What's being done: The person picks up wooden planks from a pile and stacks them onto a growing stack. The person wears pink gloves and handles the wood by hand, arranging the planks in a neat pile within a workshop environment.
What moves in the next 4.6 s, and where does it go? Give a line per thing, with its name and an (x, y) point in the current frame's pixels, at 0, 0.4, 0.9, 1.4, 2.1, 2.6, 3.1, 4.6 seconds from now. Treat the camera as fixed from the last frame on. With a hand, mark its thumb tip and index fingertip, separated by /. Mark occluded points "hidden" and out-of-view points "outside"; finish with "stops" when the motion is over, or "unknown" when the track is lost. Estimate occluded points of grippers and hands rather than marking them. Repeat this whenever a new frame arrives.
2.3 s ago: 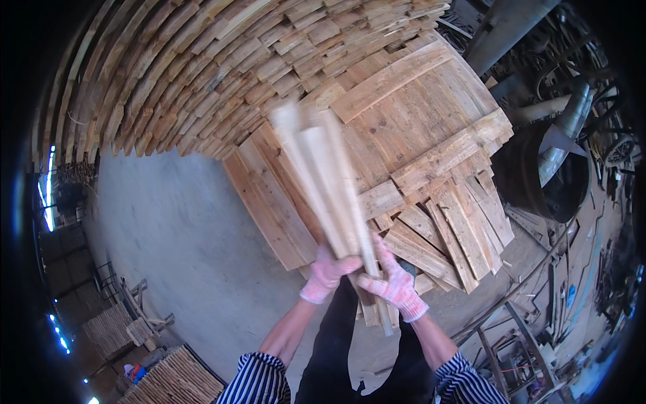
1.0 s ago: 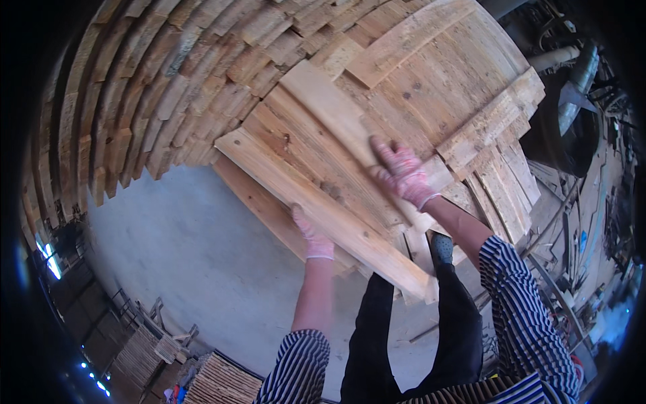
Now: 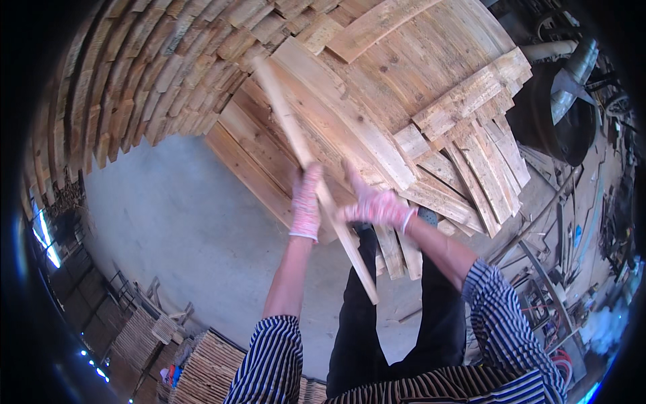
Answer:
long yellowish wooden plank: (315, 182) (372, 160) (278, 149) (277, 122) (277, 122) (277, 122) (277, 122) (279, 107)
wide bark-edged wooden plank: hidden hidden hidden (477, 189) (483, 187) (482, 214) (409, 131) (397, 71)
light wooden plank: hidden hidden hidden hidden hidden (466, 218) (375, 164) (363, 112)
left hand: (310, 165)/(311, 160) (226, 169)/(230, 171) (218, 148)/(215, 152) (333, 174)/(306, 151) (422, 236)/(412, 225) (463, 242)/(451, 225) (375, 139)/(386, 138) (285, 145)/(249, 121)
right hand: (330, 216)/(345, 158) (329, 236)/(332, 213) (256, 213)/(264, 199) (408, 224)/(422, 212) (475, 205)/(490, 186) (481, 246)/(490, 219) (423, 175)/(433, 127) (388, 103)/(391, 73)

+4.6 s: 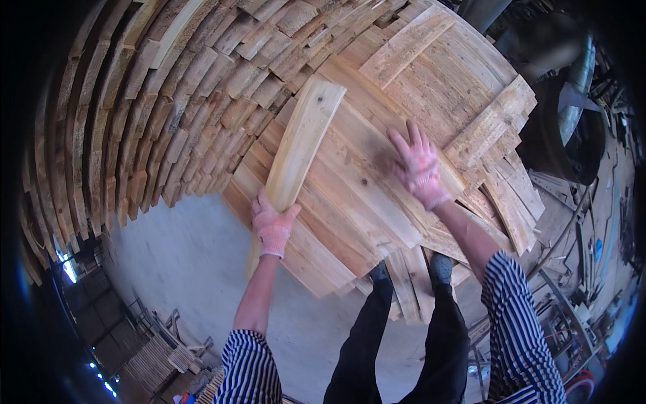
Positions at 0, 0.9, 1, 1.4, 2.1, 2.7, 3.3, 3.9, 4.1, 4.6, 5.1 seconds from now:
long yellowish wooden plank: (288, 172) (291, 135) stops
wide bark-edged wooden plank: (399, 126) (407, 148) stops
pale speckled wooden plank: hidden (469, 224) (466, 225) (471, 213) (479, 268) (435, 118) (410, 102) (392, 104) (385, 105) stops
orange-brown wooden plank: (461, 247) (461, 247) (461, 247) (449, 250) (476, 281) (406, 176) (392, 173) (422, 110) (435, 80) (432, 85) (429, 90)
knotty tan wooden plank: hidden hidden hidden (439, 262) (462, 292) (387, 187) (376, 186) (391, 165) (392, 164) (424, 105) (434, 62)
left hand: (296, 208)/(260, 185) (428, 295)/(424, 275) (437, 287)/(427, 276) (452, 232)/(450, 247) (480, 288)/(481, 287) (396, 165)/(396, 156) (374, 163)/(379, 151) (376, 140)/(383, 136) (375, 142)/(379, 138) (413, 111)/(389, 101) (431, 143)/(390, 94)
right hand: (392, 163)/(392, 131) (479, 232)/(488, 211) (476, 233)/(483, 211) (486, 242)/(492, 214) (492, 295)/(485, 280) (456, 161)/(468, 117) (419, 113)/(417, 94) (434, 144)/(441, 109) (440, 95)/(442, 75) (449, 127)/(455, 89) (444, 70)/(442, 55)

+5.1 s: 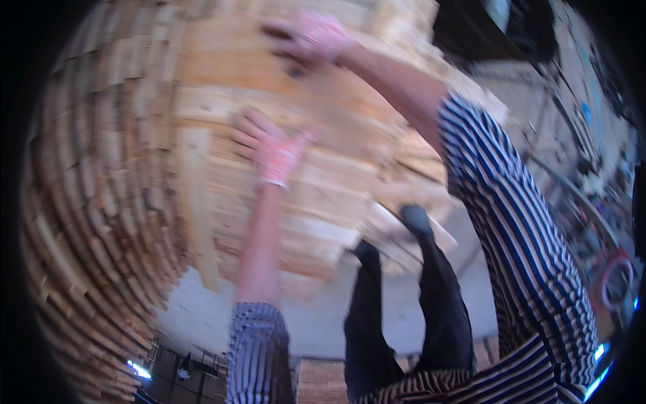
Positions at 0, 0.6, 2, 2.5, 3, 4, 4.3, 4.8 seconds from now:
knotty tan wooden plank: (278, 35) (298, 35) stops
orange-streaked wooden plank: hidden (449, 127) (402, 206) outside (300, 8) stops
pale knotted wooden plank: hidden hidden (362, 193) (310, 148) (316, 117) (331, 9) hidden hidden
left hand: (318, 132)/(247, 112) (273, 126)/(217, 110) (368, 213)/(384, 178) (245, 127)/(260, 119) (237, 88)/(269, 75) (330, 81)/(255, 60) (322, 69)/(251, 47) (324, 179)/(279, 136)
right hand: (278, 52)/(272, 31) (443, 153)/(457, 126) (405, 276)/(416, 190) (341, 30)/outside (323, 94)/(312, 45) outside outside (473, 258)/(492, 241)

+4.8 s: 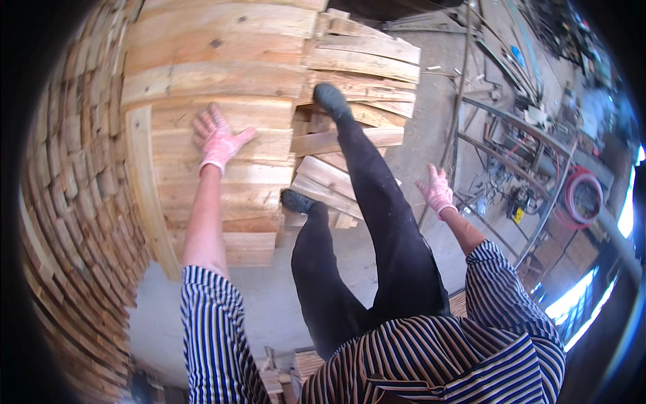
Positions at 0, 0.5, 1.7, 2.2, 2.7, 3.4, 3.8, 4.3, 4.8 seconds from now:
long yellowish wooden plank: (144, 192) (144, 192) (144, 192) (144, 192) (144, 192) (144, 192) (144, 192) (148, 201) (145, 151)
smooth tan wooden plank: (348, 140) (349, 142) (354, 165) (402, 179) (344, 214) (292, 45) (278, 52) (289, 41) (279, 37)
pale plank with oval grain: hidden hidden hidden (389, 189) (300, 237) (253, 217) (254, 206) stops
left hand: (253, 132)/(210, 104) (241, 138)/(200, 106) (225, 136)/(188, 103) (333, 175)/(309, 154) (305, 224)/(293, 191) (272, 211)/(229, 200) (274, 191)/(239, 189) (183, 210)/(154, 220) (164, 196)/(139, 193)
right hand: (416, 180)/(430, 161) (347, 155)/(343, 132) (356, 174)/(363, 161) (404, 181)/(390, 182) (330, 211)/(329, 153) (303, 42)/(269, 44) (273, 54)/(262, 55) (301, 41)/(262, 40) (281, 42)/(262, 41)

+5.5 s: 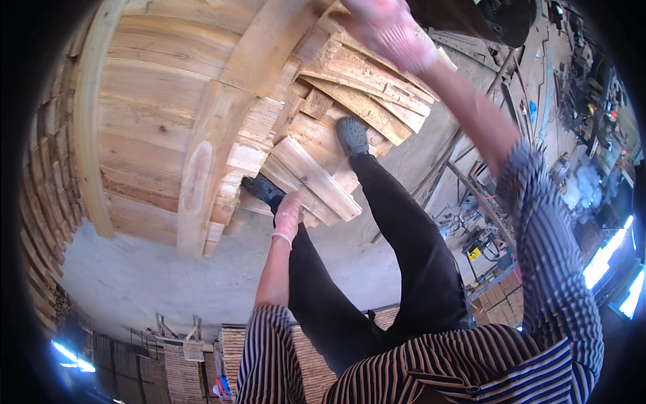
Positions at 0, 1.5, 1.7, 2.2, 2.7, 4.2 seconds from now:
whitish wooden plank: (318, 179) (353, 121) (303, 123) (189, 84) outside outside
whitish plank with dark end knot: (301, 192) (316, 115) (259, 135) (238, 209) (217, 236) outside
left hand: (301, 193)/(297, 189) (337, 157)/(312, 140) (309, 183)/(291, 159) (184, 251)/(196, 187) (194, 264)/(202, 209) (334, 129)/(330, 133)
right hand: (339, 11)/outside (353, 214)/(366, 123) (332, 260)/(338, 92) (209, 134)/(159, 67) unknown

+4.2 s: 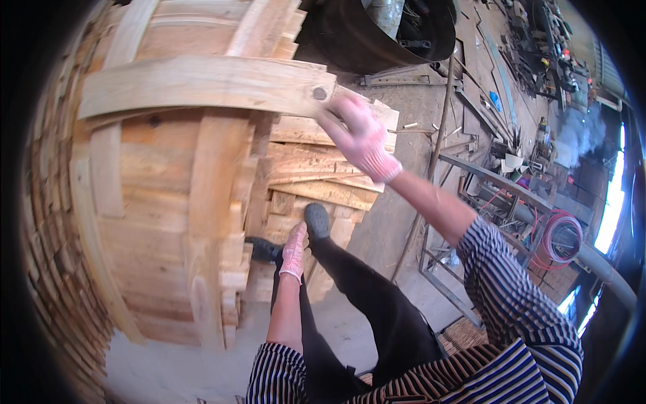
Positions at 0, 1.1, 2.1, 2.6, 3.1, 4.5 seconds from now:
whitish plank with dark end knot: (207, 83) (186, 75) stops
yellow-brown wooden plank: (323, 192) (364, 227) (173, 324) (169, 327) (169, 326) (165, 317)
rough reddish wooden plank: (323, 162) (384, 207) (133, 260) (141, 273) (155, 310) (155, 310)
brown wooden plank: hidden (395, 208) (139, 249) (135, 249) (127, 254) (135, 293)
left hand: (302, 223)/(302, 223) (377, 244)/(370, 223) (166, 315)/(161, 330) (164, 319)/(157, 336) (159, 321)/(153, 326) (156, 319)/(155, 314)
right hand: (315, 126)/(321, 113) (406, 251)/(389, 231) (155, 268)/(126, 234) (167, 279)/(131, 259) (155, 279)/(123, 260) (141, 293)/(121, 269)

